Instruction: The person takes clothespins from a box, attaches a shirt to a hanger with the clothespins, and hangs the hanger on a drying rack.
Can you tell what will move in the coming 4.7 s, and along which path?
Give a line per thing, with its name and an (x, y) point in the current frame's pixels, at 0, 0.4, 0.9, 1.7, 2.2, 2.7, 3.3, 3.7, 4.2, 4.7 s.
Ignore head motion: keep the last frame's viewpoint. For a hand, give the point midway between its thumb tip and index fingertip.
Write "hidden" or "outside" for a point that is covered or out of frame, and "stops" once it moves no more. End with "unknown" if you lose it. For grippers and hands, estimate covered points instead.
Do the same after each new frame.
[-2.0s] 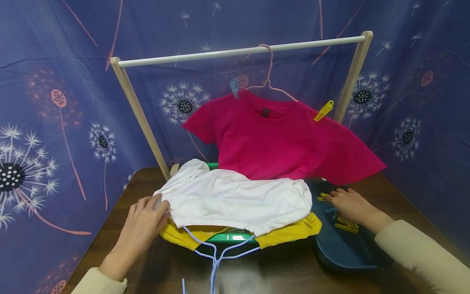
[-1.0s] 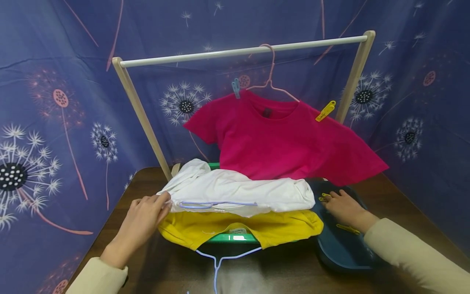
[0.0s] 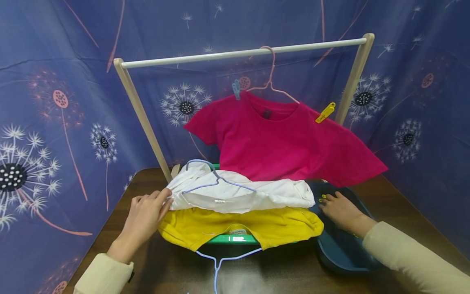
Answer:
light blue clothespin: hidden hidden hidden (317, 184) (303, 182) (289, 187) (280, 190) stops
right hand: (333, 216) (331, 214) (332, 205) (326, 187) (316, 183) (302, 188) (291, 192) (288, 193) (291, 191) (313, 187)

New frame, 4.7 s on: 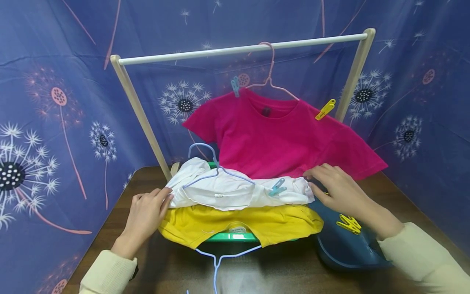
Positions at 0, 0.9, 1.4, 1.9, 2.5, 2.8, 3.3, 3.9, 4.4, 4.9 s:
yellow clothespin: (348, 226) (348, 226) (348, 226) (348, 226) (348, 226) (348, 226) hidden hidden (338, 216) (337, 211)
right hand: (313, 185) (337, 207) (343, 221) (345, 227) (342, 225) (342, 227) (345, 229) (345, 228) (344, 222) (342, 215)

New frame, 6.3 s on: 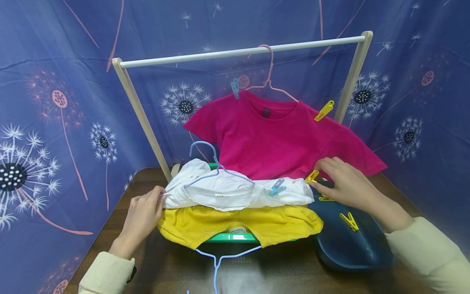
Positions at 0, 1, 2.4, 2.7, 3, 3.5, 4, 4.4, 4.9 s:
yellow clothespin: (312, 177) (274, 174) (200, 196) (188, 192) (180, 186) (177, 185) hidden hidden hidden
right hand: (318, 182) (282, 178) (205, 199) (191, 194) (180, 184) (176, 180) (173, 180) (172, 183) (175, 184)

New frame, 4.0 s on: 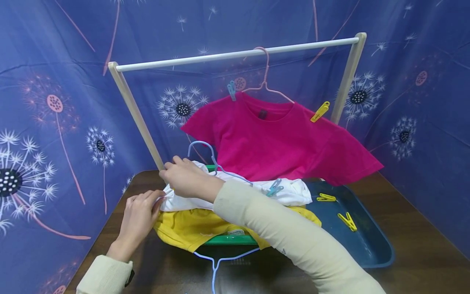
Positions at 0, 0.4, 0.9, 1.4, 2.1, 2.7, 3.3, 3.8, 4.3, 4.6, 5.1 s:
white T-shirt on a blue hanger: (234, 187) (234, 186) (233, 186) (234, 186) (233, 191) (233, 192) (233, 192) (233, 191) (232, 189) (230, 183) (232, 168)
light blue clothespin: (275, 188) (275, 189) (274, 188) (275, 186) (275, 185) (275, 186) (274, 187) (275, 186) (275, 184) (279, 172) (287, 144)
yellow clothespin: hidden hidden hidden hidden (177, 187) (177, 187) (178, 187) (177, 187) (176, 183) (176, 172) (178, 143)
left hand: (165, 200) (165, 200) (165, 200) (165, 200) (166, 199) (166, 200) (166, 200) (166, 200) (165, 196) (165, 184) (167, 155)
right hand: (170, 183) (170, 186) (173, 186) (174, 186) (212, 192) (255, 180) (286, 186) (287, 200) (286, 195) (291, 182) (299, 154)

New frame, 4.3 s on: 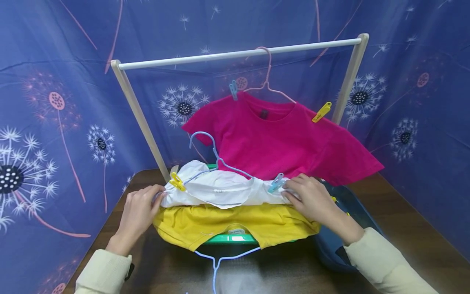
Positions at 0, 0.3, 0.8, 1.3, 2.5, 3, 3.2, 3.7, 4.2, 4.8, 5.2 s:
white T-shirt on a blue hanger: (234, 189) (231, 182) (234, 167) (237, 155) (238, 147) (240, 153) (241, 153) stops
light blue clothespin: (277, 184) (281, 171) (289, 144) (293, 124) (290, 107) (289, 115) stops
yellow clothespin: (177, 182) (177, 171) (179, 142) (186, 114) (191, 95) (194, 108) (197, 108) (201, 105) stops
left hand: (166, 194) (166, 183) (169, 154) (174, 125) (178, 104) (184, 117) (186, 121) (188, 138) (180, 156) (178, 183) (176, 201)
right hand: (288, 195) (292, 182) (300, 154) (305, 134) (302, 116) (301, 124) (301, 125) (307, 132) (325, 144) (338, 175) (343, 193)

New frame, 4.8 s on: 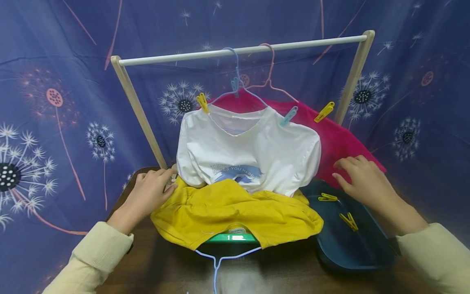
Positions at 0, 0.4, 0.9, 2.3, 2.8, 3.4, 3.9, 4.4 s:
left hand: (179, 182) (177, 201) (175, 219) (175, 231) (174, 237) (174, 238) (169, 227) (169, 216)
right hand: (341, 174) (346, 193) (348, 208) (348, 221) stops

